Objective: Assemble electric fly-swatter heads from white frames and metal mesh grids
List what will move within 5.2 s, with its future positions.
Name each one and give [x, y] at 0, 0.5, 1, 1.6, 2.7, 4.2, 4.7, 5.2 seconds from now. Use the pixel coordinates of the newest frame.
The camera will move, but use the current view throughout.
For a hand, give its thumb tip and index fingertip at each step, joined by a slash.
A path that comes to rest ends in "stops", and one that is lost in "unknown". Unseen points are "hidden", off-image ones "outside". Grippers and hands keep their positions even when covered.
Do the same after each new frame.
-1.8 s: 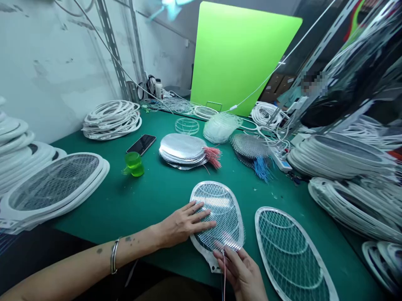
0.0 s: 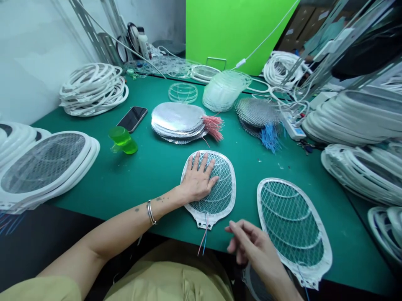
white swatter frame with ribbed mesh: [293, 227] [293, 227] [293, 227] [293, 227] [293, 227] hidden [239, 188] [210, 187]
left hand: [218, 178]/[215, 159] [207, 177]/[209, 158] [208, 175]/[212, 160] [191, 246]/[204, 243] [199, 246]/[204, 249] [219, 189]/[217, 165] [211, 179]/[215, 166] [190, 162]/[192, 165]
right hand: [228, 219]/[224, 230] [202, 213]/[206, 178] [205, 206]/[207, 177] [205, 216]/[199, 186] [203, 219]/[199, 184] unknown

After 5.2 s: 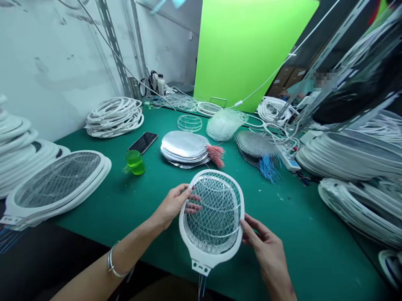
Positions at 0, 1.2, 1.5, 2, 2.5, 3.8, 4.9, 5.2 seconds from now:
green glue bottle: [135, 162] [135, 162] [135, 162] [135, 162] [135, 162] [135, 162] [187, 213] [189, 180]
left hand: [195, 187]/[196, 190] [190, 188]/[187, 194] [190, 189]/[186, 195] [189, 194]/[186, 200] [191, 199]/[193, 186] [163, 174]/[147, 152] [194, 222]/[198, 197] [199, 191]/[199, 169]
right hand: [241, 218]/[241, 214] [240, 214]/[240, 217] [236, 215]/[238, 215] [236, 217]/[241, 212] [233, 221]/[235, 199] [216, 251]/[232, 207] stops

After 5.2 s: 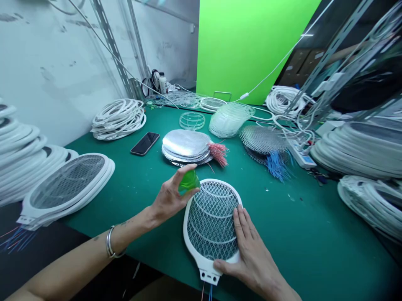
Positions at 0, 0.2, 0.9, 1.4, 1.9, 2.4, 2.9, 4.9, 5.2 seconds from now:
white swatter frame with mesh and wire leads: [213, 225] [213, 225] [213, 225] [213, 225] [213, 225] [213, 225] [213, 225] [41, 185] hidden
white swatter frame with ribbed mesh: [213, 223] [213, 223] [213, 223] [213, 223] [213, 223] [213, 223] [213, 223] [51, 183] [55, 181]
green glue bottle: [188, 181] [198, 171] [235, 171] [247, 185] [257, 252] [232, 261] [180, 207] [156, 177] [156, 177]
left hand: [198, 193]/[197, 170] [206, 182]/[205, 161] [243, 184]/[246, 163] [254, 196]/[258, 173] [259, 276]/[282, 256] [239, 292]/[257, 264] [188, 227]/[185, 195] [86, 189]/[90, 175] [104, 111]/[105, 117]
right hand: [215, 257]/[237, 209] [216, 260]/[236, 210] [216, 260]/[235, 211] [215, 261]/[236, 209] [245, 235]/[235, 211] stops

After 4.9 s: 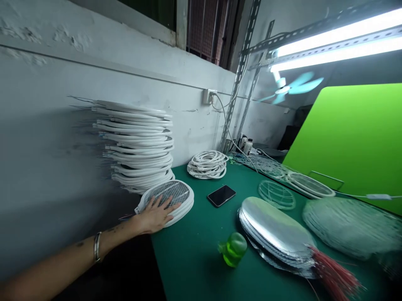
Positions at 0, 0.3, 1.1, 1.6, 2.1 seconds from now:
white oval plastic frame: hidden hidden hidden [285, 212] outside
white oval plastic frame: hidden hidden hidden [364, 295] outside
left hand: [177, 215]/[182, 203] [211, 161]/[207, 163] [216, 153]/[213, 151] [271, 204]/[265, 213] outside

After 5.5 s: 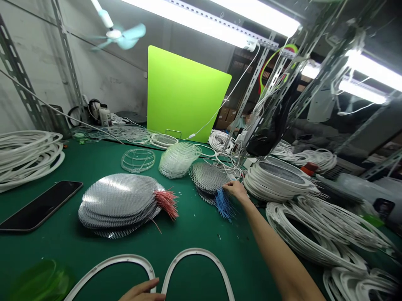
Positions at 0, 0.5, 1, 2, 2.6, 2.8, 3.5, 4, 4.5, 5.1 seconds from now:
diamond metal mesh with blue wire: hidden hidden [223, 172] outside outside outside outside outside outside outside

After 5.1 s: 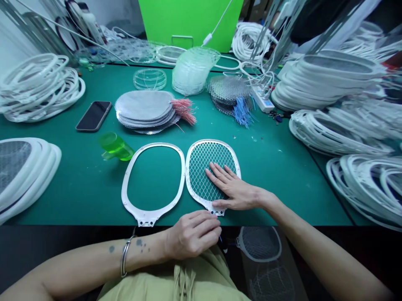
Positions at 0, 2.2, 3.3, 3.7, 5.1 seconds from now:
translucent ribbed plastic spacer: hidden [196, 77] [213, 170] stops
left hand: [217, 235]/[224, 234] [204, 183]/[208, 168] [206, 138]/[208, 140] [205, 138]/[207, 140] [213, 155]/[210, 155]
right hand: [212, 204]/[206, 171] [202, 89]/[199, 92] [224, 188]/[213, 188] [220, 189]/[211, 189] [242, 154]/[243, 152]

